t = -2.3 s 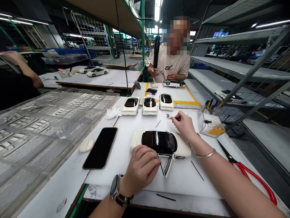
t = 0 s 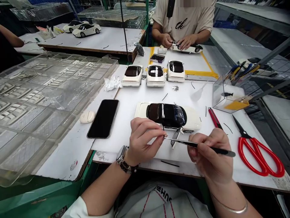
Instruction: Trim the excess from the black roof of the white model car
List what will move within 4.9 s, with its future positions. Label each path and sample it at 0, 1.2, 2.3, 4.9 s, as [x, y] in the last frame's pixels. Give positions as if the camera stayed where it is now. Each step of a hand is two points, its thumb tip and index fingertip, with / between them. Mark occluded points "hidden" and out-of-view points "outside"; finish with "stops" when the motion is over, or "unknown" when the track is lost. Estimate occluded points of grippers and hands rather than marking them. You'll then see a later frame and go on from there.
black metal tweezers: [200, 146] [202, 147] [221, 130] [219, 115]
red-handled scissors: [253, 148] [253, 148] [253, 148] [227, 137]
left hand: [163, 133]/[166, 134] [163, 134]/[166, 136] [163, 132]/[163, 126] [165, 135]/[167, 137]
right hand: [199, 144]/[209, 147] [199, 145]/[209, 149] [210, 130]/[222, 131] [228, 147]/[234, 134]

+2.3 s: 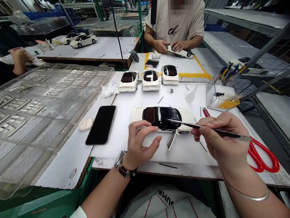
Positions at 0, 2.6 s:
black metal tweezers: [209, 130] [211, 115]
red-handled scissors: [259, 153] [221, 136]
left hand: [158, 135]/[158, 129] [161, 137]/[163, 139]
right hand: [200, 130]/[211, 130] [222, 145]/[226, 133]

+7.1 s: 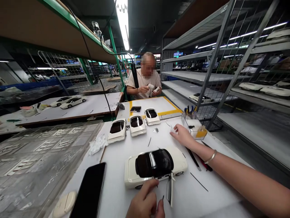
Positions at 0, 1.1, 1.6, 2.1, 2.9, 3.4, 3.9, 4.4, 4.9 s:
black metal tweezers: [193, 158] [193, 158] [193, 158] [193, 158] [193, 158] [193, 158] [195, 159] [199, 143] [171, 161]
small white glue bottle: [172, 130] [173, 167] [172, 167] [172, 168] [172, 129] stops
left hand: [155, 199]/[153, 214] [159, 199]/[156, 214] [160, 199]/[156, 213] [160, 200]/[156, 214] [159, 199]/[155, 215] [159, 198]/[156, 215] [159, 200]/[157, 216] [162, 202]/[158, 217] [162, 208]/outside
right hand: [170, 132]/[175, 131] [165, 169]/[173, 171] [165, 169]/[172, 172] [165, 170]/[172, 172] [172, 131]/[175, 127] [184, 140]/[180, 140] [196, 158]/[201, 163] [196, 143]/[197, 144] [166, 160]/[170, 158]

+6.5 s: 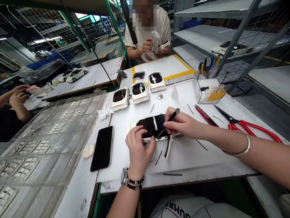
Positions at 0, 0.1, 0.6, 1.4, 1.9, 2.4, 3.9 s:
white model car with black roof: [153, 128] [153, 128] [153, 129] [154, 129] [154, 128] [156, 127] [141, 131]
black metal tweezers: [169, 122] [169, 123] [170, 126] [172, 129] [172, 129] [270, 104] [158, 138]
left hand: [150, 137]/[147, 133] [150, 137]/[148, 133] [152, 137]/[148, 132] [152, 138]/[148, 132] [152, 138]/[148, 132] [151, 140]/[148, 132] [135, 144]/[140, 137]
right hand: [164, 125]/[168, 122] [164, 126]/[168, 123] [166, 130]/[168, 129] [167, 133]/[168, 131] [166, 133]/[168, 132] [245, 83]/[229, 83] [171, 138]/[163, 135]

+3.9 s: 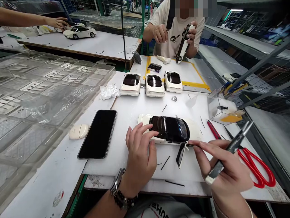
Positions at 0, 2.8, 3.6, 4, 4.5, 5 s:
white model car with black roof: [169, 130] [176, 133] [171, 131] [173, 132] outside [199, 76]
black metal tweezers: [229, 152] [289, 119] outside outside outside outside
left hand: [150, 141]/[158, 135] [169, 150]/[174, 114] [167, 150]/[166, 115] [162, 149]/[173, 114] outside [209, 67]/[203, 66]
right hand: [197, 148]/[201, 144] [272, 115]/[265, 110] [288, 118]/[278, 113] outside/[278, 111] [287, 114]/[279, 109] outside

